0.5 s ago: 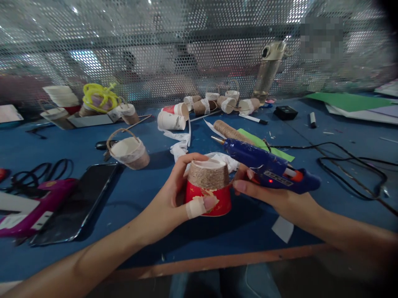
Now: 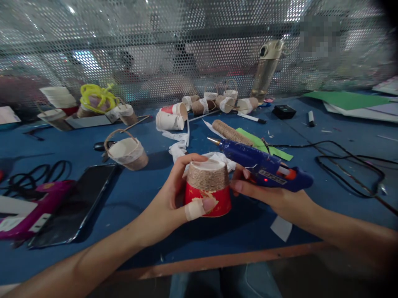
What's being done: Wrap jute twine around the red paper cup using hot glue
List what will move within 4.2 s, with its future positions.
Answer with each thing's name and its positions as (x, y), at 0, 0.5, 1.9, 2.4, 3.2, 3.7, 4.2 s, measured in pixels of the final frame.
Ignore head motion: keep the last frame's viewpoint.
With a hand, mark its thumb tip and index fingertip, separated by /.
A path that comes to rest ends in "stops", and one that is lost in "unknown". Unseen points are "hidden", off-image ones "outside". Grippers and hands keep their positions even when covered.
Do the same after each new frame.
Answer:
red paper cup wrapped with twine: (208, 188) (209, 189) (208, 186) (198, 176) (191, 176) (185, 175) (187, 174)
blue hot glue gun: (261, 165) (259, 165) (258, 169) (265, 176) (282, 216) (281, 208) (283, 213)
left hand: (212, 206)/(205, 164) (213, 207)/(211, 160) (216, 202)/(209, 151) (199, 173)/(210, 162) (199, 189)/(191, 145) (190, 191)/(183, 141) (195, 186)/(188, 143)
right hand: (229, 184)/(248, 183) (227, 187)/(244, 181) (228, 187)/(241, 178) (232, 190)/(239, 184) (252, 194)/(270, 209) (256, 189)/(272, 204) (256, 189)/(272, 207)

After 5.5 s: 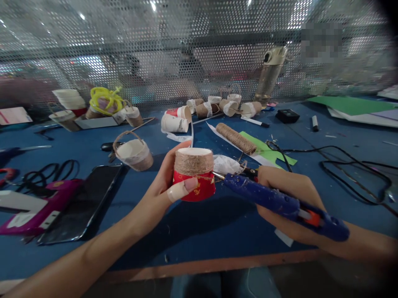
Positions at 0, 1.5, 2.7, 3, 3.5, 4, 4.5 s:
red paper cup wrapped with twine: (194, 174) (194, 173) (205, 181) (204, 180) (207, 185) (210, 189) (213, 191)
blue hot glue gun: (280, 204) (281, 197) (275, 183) (275, 186) (275, 168) (269, 166) (265, 166)
left hand: (195, 178)/(191, 145) (187, 172)/(191, 143) (205, 184)/(203, 153) (207, 185)/(202, 152) (208, 186)/(205, 160) (203, 190)/(204, 163) (206, 192)/(207, 163)
right hand: (254, 199)/(275, 205) (256, 197)/(274, 203) (237, 200)/(244, 186) (239, 201)/(246, 190) (239, 187)/(257, 186) (235, 192)/(253, 188) (235, 186)/(251, 188)

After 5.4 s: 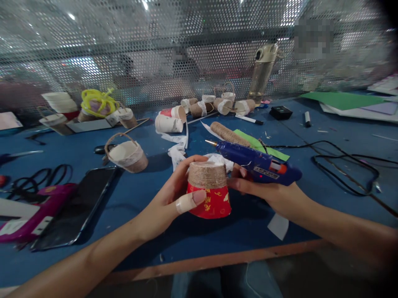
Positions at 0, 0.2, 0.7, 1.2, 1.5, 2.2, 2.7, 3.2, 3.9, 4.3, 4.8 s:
red paper cup wrapped with twine: (208, 190) (209, 188) (210, 183) (200, 183) (198, 183) (195, 199) (188, 171) (184, 173) stops
blue hot glue gun: (256, 162) (257, 162) (255, 162) (255, 171) (254, 170) (253, 156) (326, 163) (282, 179) (275, 203) (273, 200) (272, 203)
jute twine spool: (228, 134) (228, 134) (228, 134) (228, 134) (228, 134) (226, 135) (251, 144) stops
left hand: (203, 190)/(207, 162) (206, 192)/(210, 159) (207, 185)/(203, 157) (209, 193)/(200, 156) (205, 190)/(200, 156) (186, 220)/(204, 161) (195, 170)/(187, 149) (192, 180)/(184, 144) (200, 190)/(184, 148) stops
right hand: (226, 183)/(242, 184) (225, 186)/(246, 181) (225, 176)/(238, 175) (227, 188)/(233, 182) (234, 182)/(235, 163) (230, 172)/(236, 164) (255, 172)/(278, 177) (242, 186)/(258, 192) (245, 197)/(263, 201) (249, 192)/(266, 203) (248, 193)/(264, 204)

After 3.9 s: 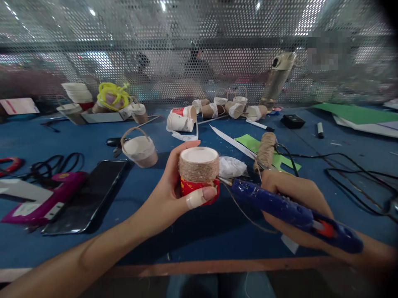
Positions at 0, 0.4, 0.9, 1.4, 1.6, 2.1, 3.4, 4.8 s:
red paper cup wrapped with twine: (199, 175) (198, 174) (199, 175) (200, 176) (198, 177) (199, 175) (200, 173) (208, 182)
blue hot glue gun: (289, 212) (287, 209) (287, 212) (288, 214) (286, 208) (287, 207) (283, 199) (269, 167)
left hand: (215, 191)/(200, 147) (215, 189)/(197, 146) (216, 189)/(198, 146) (213, 187)/(201, 144) (206, 183)/(199, 145) (203, 183)/(198, 147) (197, 175)/(201, 151) (219, 190)/(207, 160)
right hand: (257, 203)/(277, 209) (262, 198)/(280, 212) (260, 199)/(279, 213) (261, 195)/(278, 214) (262, 200)/(283, 212) (257, 202)/(278, 210) (260, 202)/(276, 211) (230, 184)/(248, 184)

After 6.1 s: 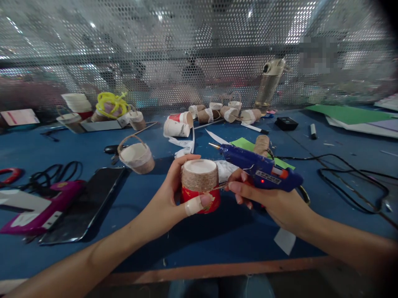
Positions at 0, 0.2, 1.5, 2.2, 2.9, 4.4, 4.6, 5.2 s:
red paper cup wrapped with twine: (200, 186) (200, 186) (205, 193) (206, 193) (204, 190) (207, 189) (203, 184) (196, 183)
blue hot glue gun: (259, 167) (260, 168) (268, 175) (264, 175) (259, 176) (258, 178) (265, 182) (268, 198)
left hand: (212, 198)/(199, 162) (212, 198)/(199, 162) (211, 200)/(207, 169) (211, 200)/(207, 169) (221, 195)/(207, 162) (217, 200)/(212, 168) (215, 197)/(208, 164) (198, 189)/(202, 167)
right hand: (226, 183)/(233, 190) (226, 184)/(232, 190) (228, 189)/(243, 189) (227, 188)/(244, 187) (225, 189)/(239, 186) (226, 191)/(236, 188) (228, 199)/(243, 193) (248, 199)/(258, 204)

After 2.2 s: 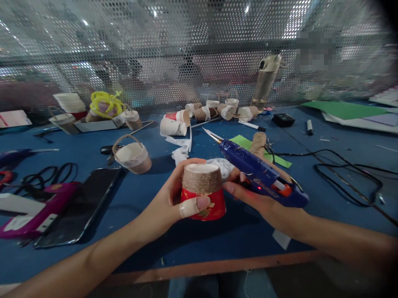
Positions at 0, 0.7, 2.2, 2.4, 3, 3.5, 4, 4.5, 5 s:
red paper cup wrapped with twine: (203, 191) (201, 188) (204, 187) (199, 183) (193, 182) stops
blue hot glue gun: (260, 172) (255, 173) (254, 175) (261, 178) (265, 195) (263, 204) (264, 206) stops
left hand: (207, 199)/(204, 167) (217, 193)/(203, 161) (214, 198)/(209, 166) (211, 195)/(205, 163) (194, 188)/(199, 165) (193, 188)/(198, 168) (199, 187)/(198, 166) stops
right hand: (224, 186)/(241, 184) (222, 187)/(235, 184) (222, 188)/(233, 186) (225, 197)/(239, 190) (245, 196)/(255, 201) (251, 201)/(260, 201) (253, 204)/(263, 203) (257, 210)/(266, 205) (255, 210)/(264, 206)

